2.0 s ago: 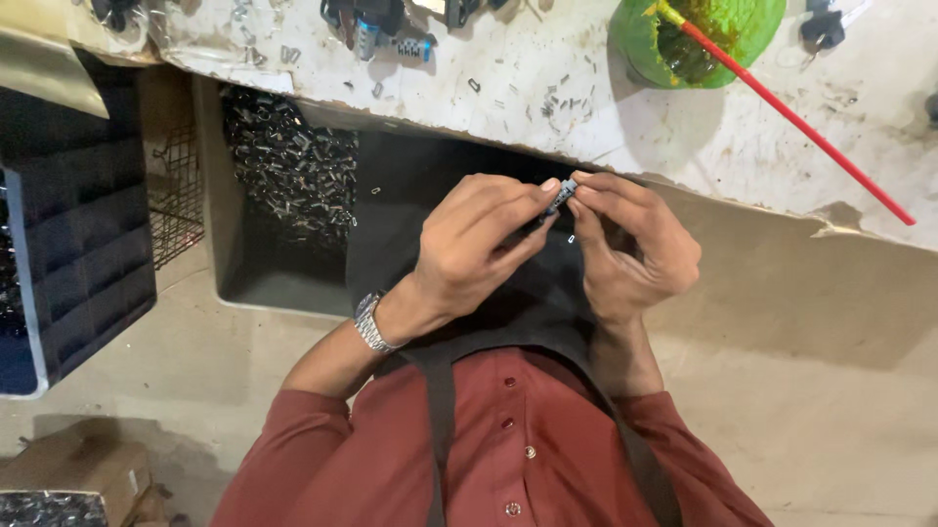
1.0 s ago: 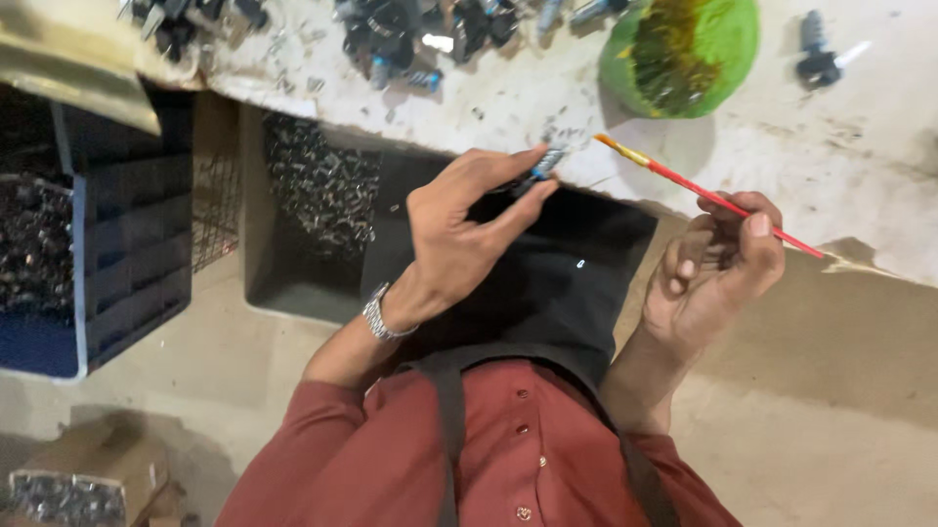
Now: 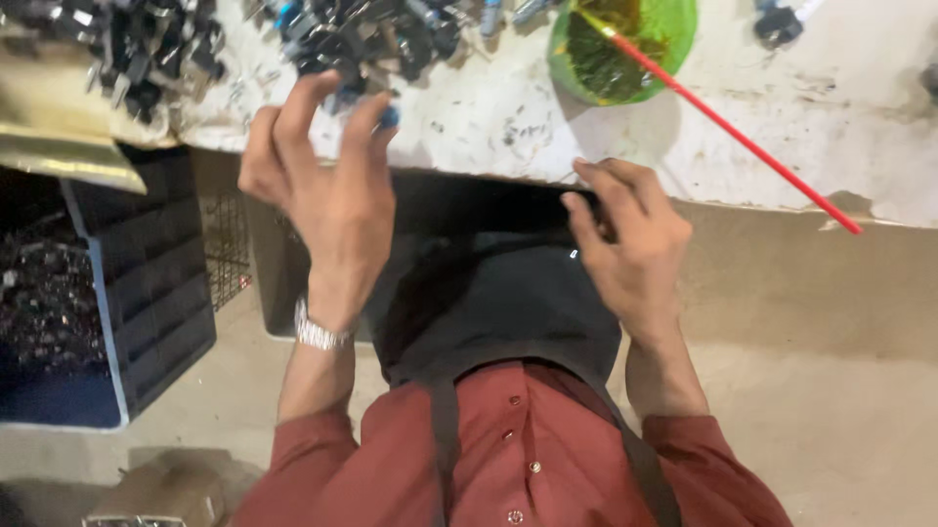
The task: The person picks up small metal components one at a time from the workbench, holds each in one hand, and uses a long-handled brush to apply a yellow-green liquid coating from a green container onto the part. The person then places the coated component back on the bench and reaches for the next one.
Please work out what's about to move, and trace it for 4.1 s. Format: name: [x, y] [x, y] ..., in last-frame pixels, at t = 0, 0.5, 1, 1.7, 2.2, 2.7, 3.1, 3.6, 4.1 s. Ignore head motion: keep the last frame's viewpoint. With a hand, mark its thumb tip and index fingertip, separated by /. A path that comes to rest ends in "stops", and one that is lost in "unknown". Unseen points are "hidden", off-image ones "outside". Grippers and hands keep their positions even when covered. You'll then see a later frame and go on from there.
grey-blue lock cylinder with keys: [384, 114] [350, 160] outside outside outside hidden hidden hidden hidden
grey-blue lock cylinder with keys: hidden hidden hidden hidden hidden hidden [310, 62] [492, 202] [541, 227]
left hand: [380, 131]/[379, 103] [374, 166]/[358, 146] outside outside outside outside [319, 84]/[292, 52] [464, 204]/[461, 124] [521, 222]/[503, 141]
right hand: [564, 199]/[582, 163] [554, 206]/[555, 202] [521, 217]/[520, 206] [540, 197]/[540, 183] [536, 196]/[536, 182] [546, 202]/[546, 195] [561, 203]/[561, 194] [555, 217]/[562, 213] [563, 218]/[576, 213]

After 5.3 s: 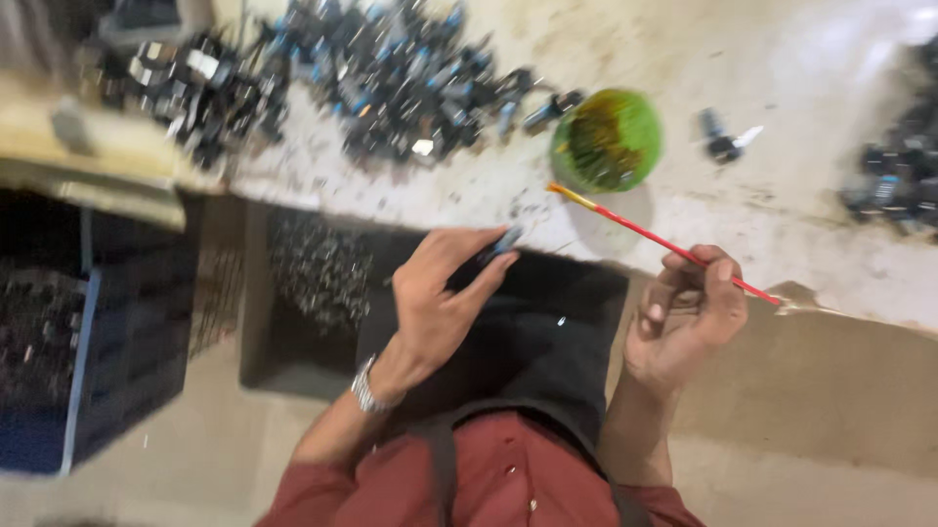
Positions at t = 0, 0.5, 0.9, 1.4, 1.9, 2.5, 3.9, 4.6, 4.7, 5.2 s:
red long-handled brush: [664, 243] [681, 278] [721, 230] [679, 213] [679, 213] [679, 213] [707, 259] [672, 296] [684, 278] [665, 190]
grey-blue lock cylinder with keys: [503, 243] [512, 242] [398, 242] hidden hidden hidden hidden hidden hidden hidden
grey-blue lock cylinder with keys: hidden hidden hidden [460, 143] [473, 175] [536, 297] [510, 244] [529, 251] [533, 252] hidden
left hand: [507, 258]/[497, 227] [516, 258]/[500, 228] [417, 255]/[397, 229] [457, 182]/[468, 146] [468, 193]/[465, 169] [515, 294]/[538, 296] [494, 238]/[514, 240] [508, 242]/[530, 255] [511, 244]/[534, 258] [336, 249]/[331, 235]
right hand: [734, 270]/[703, 258] [731, 309]/[700, 297] [749, 251]/[725, 240] [542, 266]/[563, 227] [560, 293]/[568, 286] [553, 290]/[564, 288] [770, 297]/[743, 280] [748, 314]/[716, 304] [762, 311]/[730, 300] [676, 220]/[661, 219]

